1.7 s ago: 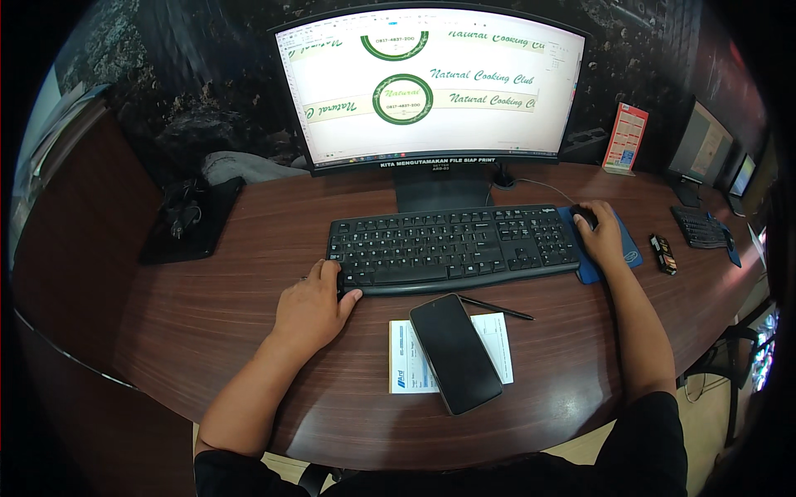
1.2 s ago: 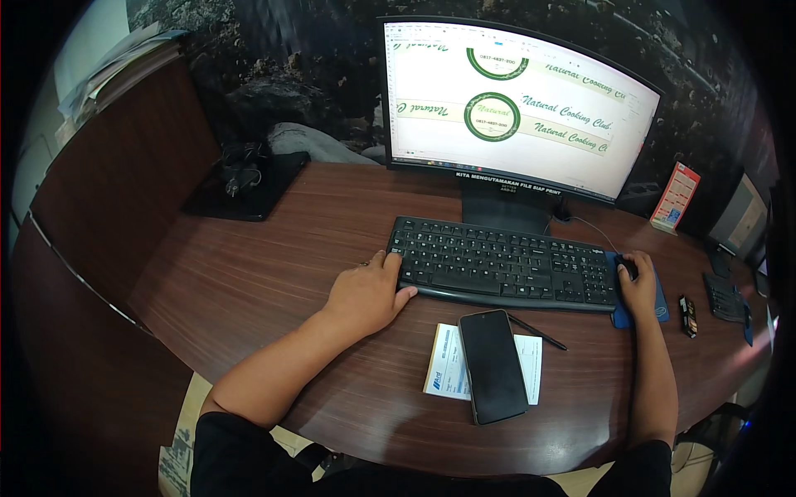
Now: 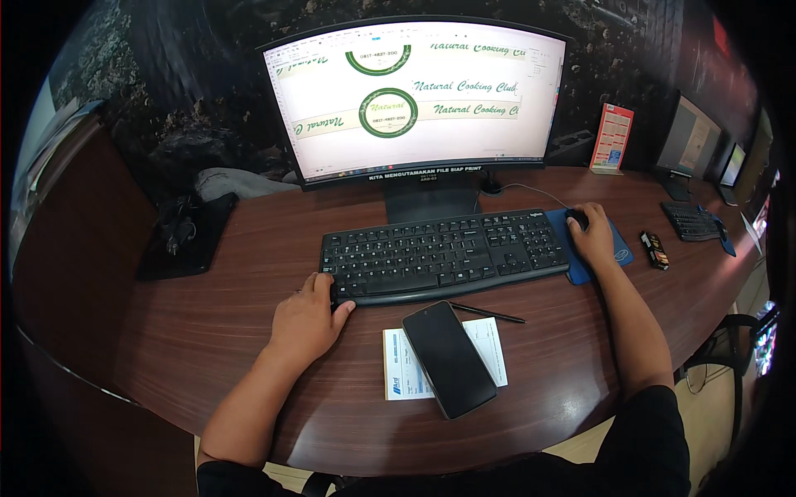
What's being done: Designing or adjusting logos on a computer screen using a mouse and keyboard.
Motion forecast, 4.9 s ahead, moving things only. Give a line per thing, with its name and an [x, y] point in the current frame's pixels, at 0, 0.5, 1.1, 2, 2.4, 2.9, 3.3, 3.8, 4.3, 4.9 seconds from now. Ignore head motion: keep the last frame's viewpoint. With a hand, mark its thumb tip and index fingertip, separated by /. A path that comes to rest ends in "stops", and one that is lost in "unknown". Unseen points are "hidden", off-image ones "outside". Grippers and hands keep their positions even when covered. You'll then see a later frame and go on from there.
left hand: [349, 304]/[325, 283] [349, 305]/[325, 284] [349, 305]/[325, 284] [354, 297]/[331, 267] [469, 262]/[467, 232] [362, 290]/[338, 239] [359, 305]/[320, 255] [358, 308]/[322, 256] stops

